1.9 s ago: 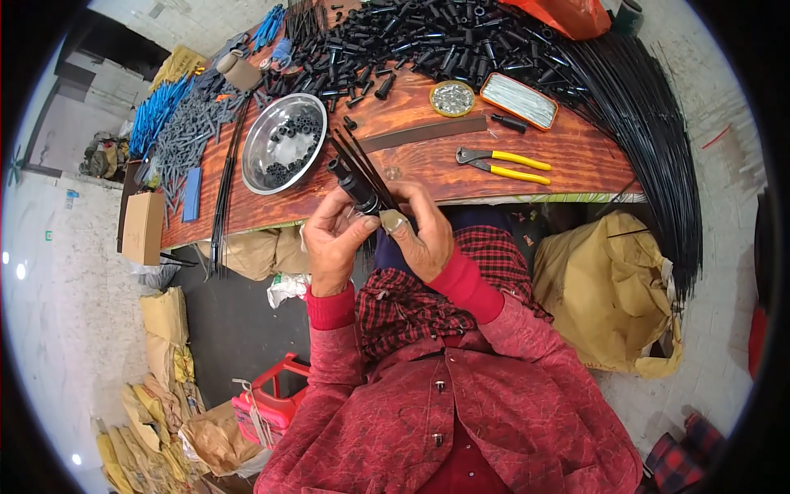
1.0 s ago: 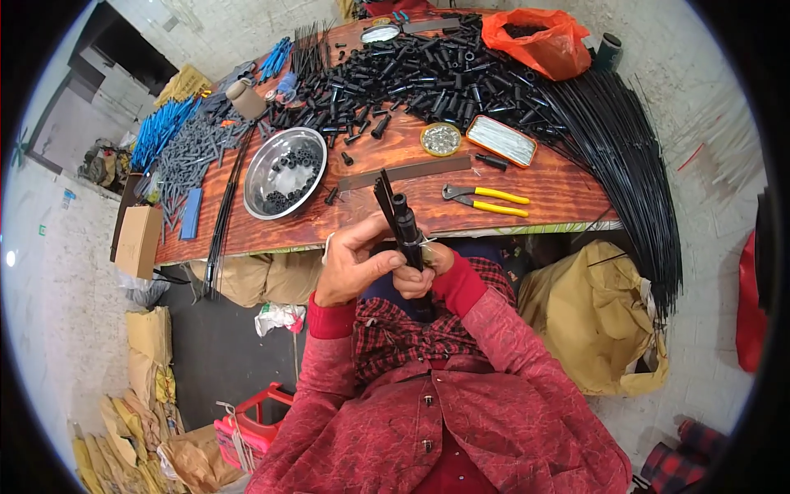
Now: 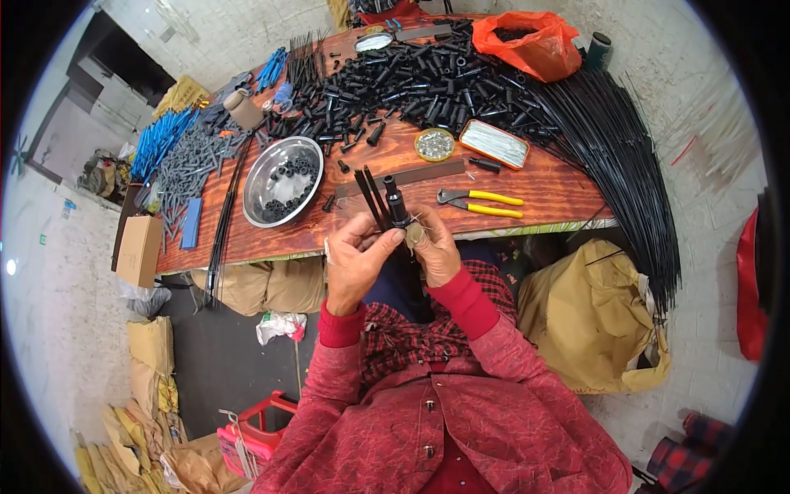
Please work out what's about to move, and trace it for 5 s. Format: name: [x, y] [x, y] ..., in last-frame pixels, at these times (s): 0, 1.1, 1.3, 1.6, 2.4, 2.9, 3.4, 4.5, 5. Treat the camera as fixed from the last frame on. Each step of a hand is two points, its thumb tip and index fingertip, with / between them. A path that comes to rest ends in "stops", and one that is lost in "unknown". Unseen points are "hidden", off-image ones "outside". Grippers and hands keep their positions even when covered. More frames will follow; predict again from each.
black umbrella rib bundle with plastic hub: [399, 225] [391, 230] [388, 225] [388, 222] [390, 228] [395, 224] [403, 241] [377, 262] [376, 264]
left hand: [399, 232]/[396, 216] [392, 232]/[389, 211] [387, 227]/[384, 206] [385, 229]/[383, 207] [388, 237]/[376, 191] [373, 219]/[382, 216] [396, 238]/[388, 200] [372, 261]/[367, 231] [374, 259]/[366, 237]
right hand: [412, 230]/[403, 208] [410, 229]/[402, 226] [406, 231]/[400, 224] [406, 237]/[405, 229] [400, 235]/[401, 225] [407, 232]/[404, 220] [415, 244]/[410, 234] [395, 270]/[396, 253] [398, 271]/[393, 253]

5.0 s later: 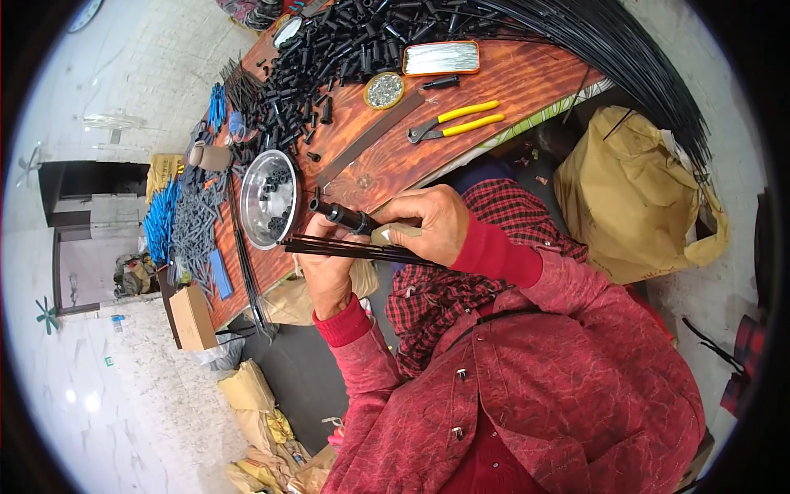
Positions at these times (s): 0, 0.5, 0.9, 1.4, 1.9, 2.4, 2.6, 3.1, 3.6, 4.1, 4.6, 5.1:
black umbrella rib bundle with plastic hub: [369, 237] [427, 201] [466, 177] [427, 188] [384, 214] [369, 215] [358, 214] [340, 228] [333, 232] [341, 247] [347, 244] [358, 225]
left hand: [365, 233]/[346, 217] [411, 197]/[396, 180] [449, 184]/[436, 152] [419, 193]/[411, 178] [383, 213]/[373, 203] [344, 219]/[346, 192] [340, 222]/[334, 193] [349, 217]/[332, 208] [335, 227]/[318, 206] [341, 247]/[329, 222] [341, 241]/[335, 218] [357, 219]/[362, 194]
right hand: [394, 233]/[381, 218] [436, 207]/[422, 192] [467, 185]/[457, 176] [437, 193]/[429, 185] [402, 217]/[400, 205] [383, 215]/[386, 200] [376, 216]/[381, 200] [367, 230]/[366, 214] [374, 234]/[365, 222] [365, 248]/[356, 248] [363, 245]/[356, 248] [377, 218]/[359, 211]

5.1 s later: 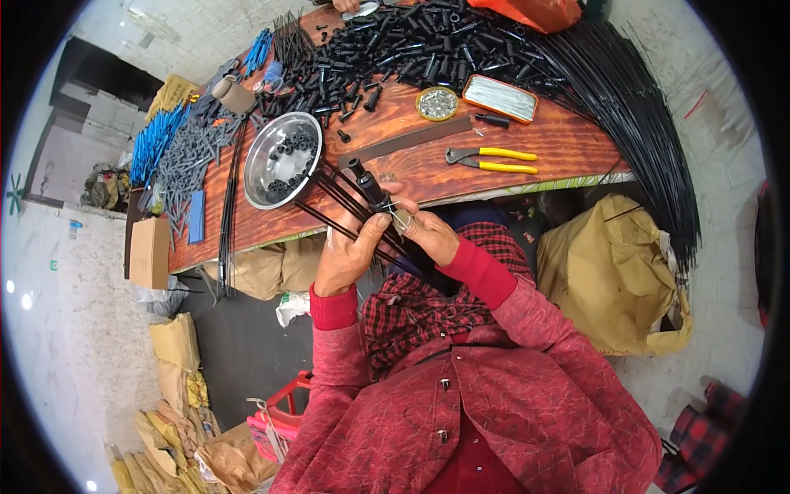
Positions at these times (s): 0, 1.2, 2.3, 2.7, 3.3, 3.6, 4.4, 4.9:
black umbrella rib bundle with plastic hub: [379, 219] [397, 215] [396, 210] [397, 212] [403, 209] [385, 215] [393, 211] [399, 215]
yellow-handled cutting pliers: [484, 158] [484, 158] [484, 158] [484, 158] [484, 158] [485, 158] [470, 198] [464, 193]
left hand: [387, 212]/[398, 190] [405, 217]/[407, 190] [404, 211]/[400, 196] [406, 214]/[404, 201] [419, 212]/[414, 201] [400, 215]/[400, 211] [407, 211]/[404, 191] [414, 218]/[409, 206]
right hand: [399, 218]/[377, 205] [416, 214]/[389, 209] [422, 223]/[428, 213] [430, 211]/[437, 202] [430, 205]/[433, 193] [497, 165]/[503, 148] [483, 219]/[478, 210] [501, 199]/[478, 179]

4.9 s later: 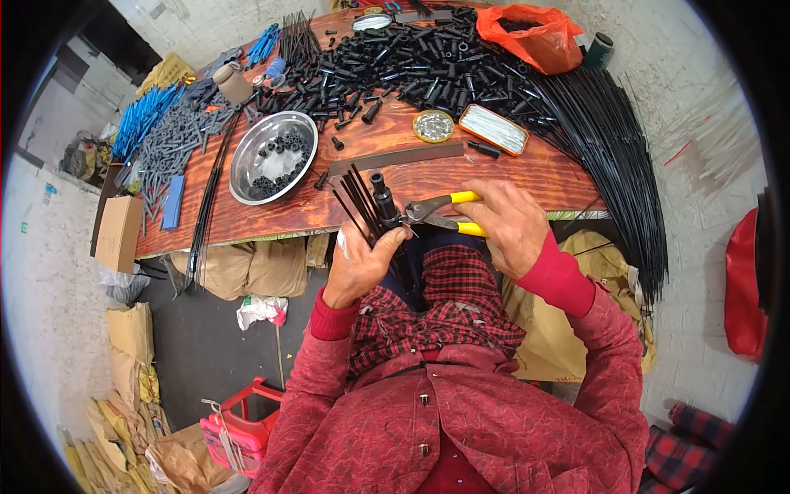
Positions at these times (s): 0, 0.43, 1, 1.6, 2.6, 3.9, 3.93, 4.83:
black umbrella rib bundle with plastic hub: [388, 227] [390, 227] [394, 223] [392, 226] [378, 251] [378, 251] [379, 252] [386, 250]
yellow-handled cutting pliers: [454, 212] [460, 211] [460, 207] [461, 218] [453, 241] [454, 246] [455, 247] [459, 260]
left hand: [403, 231]/[398, 219] [406, 227]/[403, 226] [407, 225]/[407, 226] [406, 228]/[401, 222] [400, 247]/[398, 229] stops
right hand: [488, 222]/[470, 201] [499, 222]/[474, 198] [493, 218]/[475, 192] [488, 230]/[481, 218] [466, 264]/[464, 243] [466, 259]/[476, 243] [464, 262]/[476, 251] [479, 243]/[479, 289]

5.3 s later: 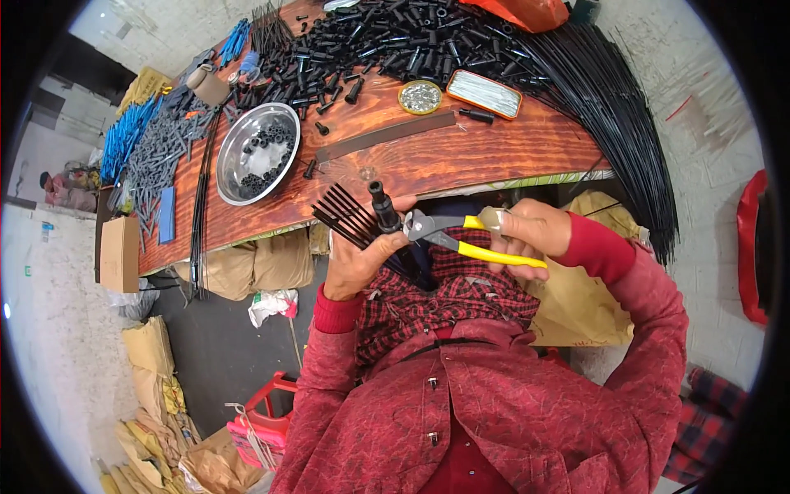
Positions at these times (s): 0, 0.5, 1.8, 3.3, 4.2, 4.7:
black umbrella rib bundle with plastic hub: [385, 233] [383, 232] [374, 230] [372, 232] [360, 228] [364, 237]
yellow-handled cutting pliers: [463, 236] [458, 224] [447, 223] [445, 218] [427, 220] [429, 228]
left hand: [410, 234]/[404, 205] [405, 230]/[403, 203] [393, 228]/[386, 211] [392, 229]/[386, 217] [380, 226]/[369, 212] [378, 234]/[375, 217]
right hand: [487, 228]/[495, 257] [483, 253]/[482, 202] [466, 236]/[450, 230] [467, 229]/[453, 228] [445, 230]/[426, 226] [447, 236]/[433, 235]

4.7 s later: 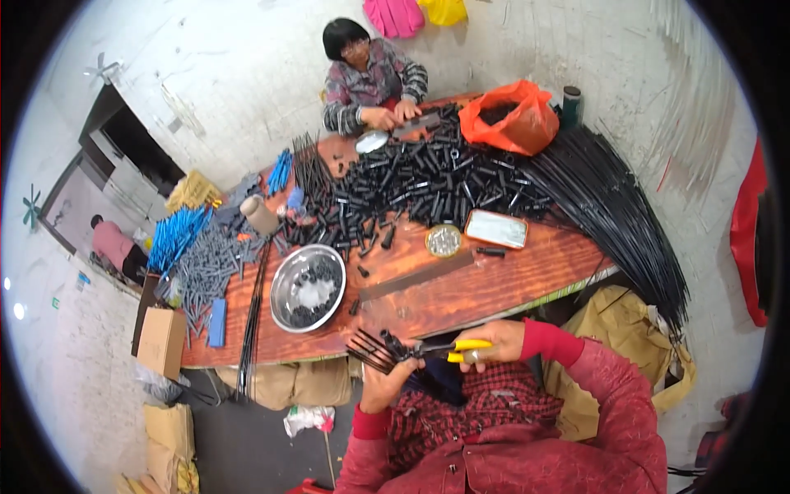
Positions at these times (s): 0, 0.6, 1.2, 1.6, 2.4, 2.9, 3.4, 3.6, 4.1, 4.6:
black umbrella rib bundle with plastic hub: [400, 361] [398, 363] [391, 368] [392, 367] [405, 357] [406, 353] [407, 346] [406, 343] [405, 350] [408, 354]
yellow-handled cutting pliers: [453, 351] [456, 352] [447, 344] [436, 349] [458, 350] [461, 348] [460, 336] [460, 332] [460, 348] [463, 350]
left hand: [412, 358]/[409, 344] [408, 360]/[409, 349] [407, 371]/[403, 334] [405, 371]/[404, 333] [415, 353]/[411, 328] [416, 348]/[411, 332] [419, 342]/[417, 334] [419, 340]/[416, 331] [419, 346]/[415, 328] [428, 355]/[422, 338]
right hand: [468, 356]/[457, 356] [472, 361]/[452, 348] [454, 367]/[441, 344] [434, 376]/[425, 348] [455, 363]/[447, 356] [468, 359]/[450, 341] [479, 338]/[450, 320] [478, 334]/[449, 319] [465, 354]/[451, 344] [469, 356]/[454, 351]

